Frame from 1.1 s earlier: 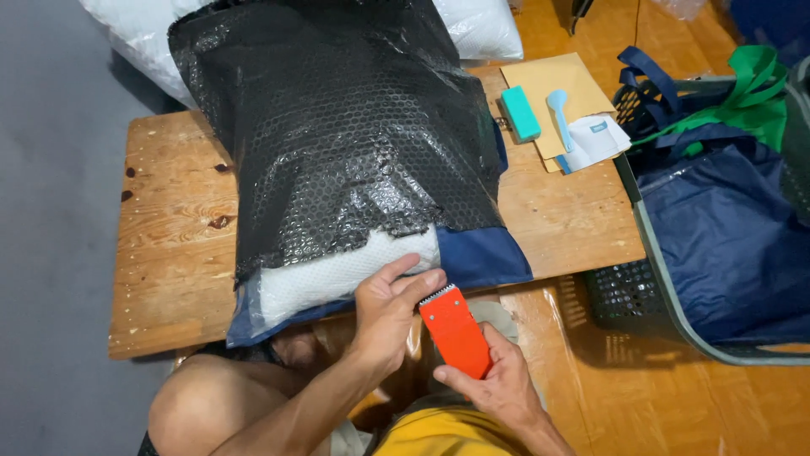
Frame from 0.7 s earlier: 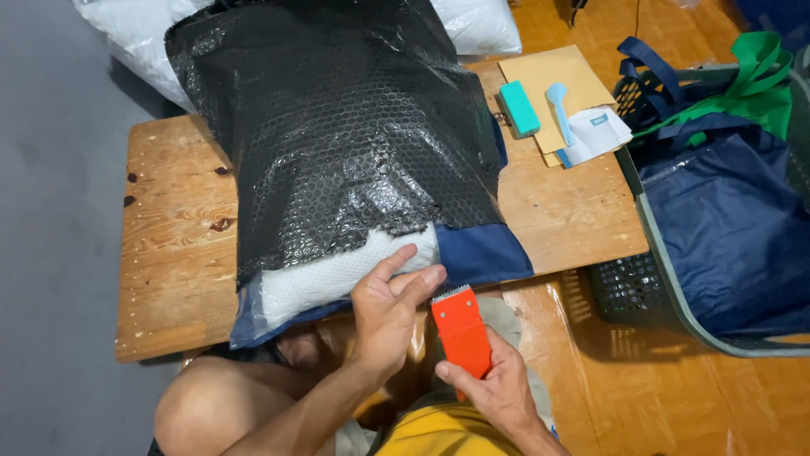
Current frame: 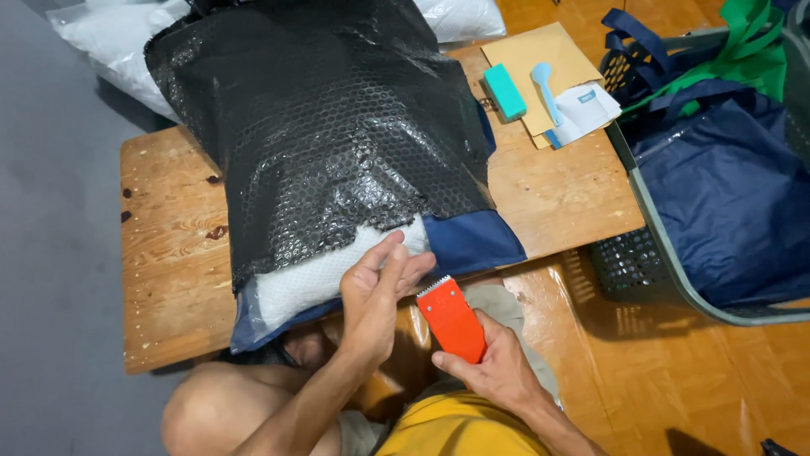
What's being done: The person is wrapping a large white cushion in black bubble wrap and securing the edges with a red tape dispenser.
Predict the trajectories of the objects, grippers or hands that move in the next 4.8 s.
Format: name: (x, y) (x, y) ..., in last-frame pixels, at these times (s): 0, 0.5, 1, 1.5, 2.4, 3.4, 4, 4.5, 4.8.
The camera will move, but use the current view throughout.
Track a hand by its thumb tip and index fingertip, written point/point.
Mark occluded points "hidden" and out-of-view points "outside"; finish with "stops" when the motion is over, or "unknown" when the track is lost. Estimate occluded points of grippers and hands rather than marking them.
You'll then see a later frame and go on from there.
red tape dispenser: (452, 322) (456, 315) (466, 320) (482, 351) (516, 312) (587, 189) (591, 202) stops
left hand: (404, 250)/(403, 232) (437, 281)/(410, 235) (453, 291)/(459, 276) (474, 323)/(488, 307) (512, 353)/(507, 348) (425, 281)/(432, 243) (350, 249)/(423, 218) (375, 292)/(418, 227) (403, 317)/(425, 230)
right hand: (437, 356)/(454, 339) (434, 345)/(454, 335) (440, 340)/(454, 327) (459, 367)/(464, 364) (503, 325)/(502, 320) (546, 203)/(594, 206) (464, 246)/(452, 230) (455, 259)/(457, 250) (462, 266)/(464, 257)

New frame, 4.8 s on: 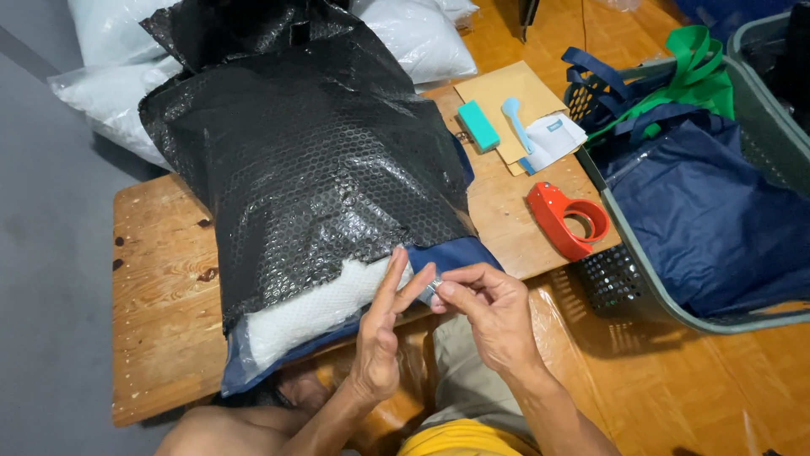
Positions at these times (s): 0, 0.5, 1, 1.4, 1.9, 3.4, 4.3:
piece of clear tape: (433, 288) (454, 293) (399, 299) (357, 297) (326, 293) (357, 274) (334, 285)
left hand: (382, 337)/(403, 255) (401, 331)/(384, 261) (294, 249)/(305, 232) (307, 266)/(309, 249) (319, 272)/(321, 253) (343, 292)/(339, 252) (311, 276)/(309, 259)
right hand: (443, 287)/(444, 279) (474, 293)/(475, 282) (422, 302)/(429, 257) (373, 288)/(379, 239) (342, 278)/(342, 229) (367, 261)/(381, 226) (342, 273)/(350, 233)

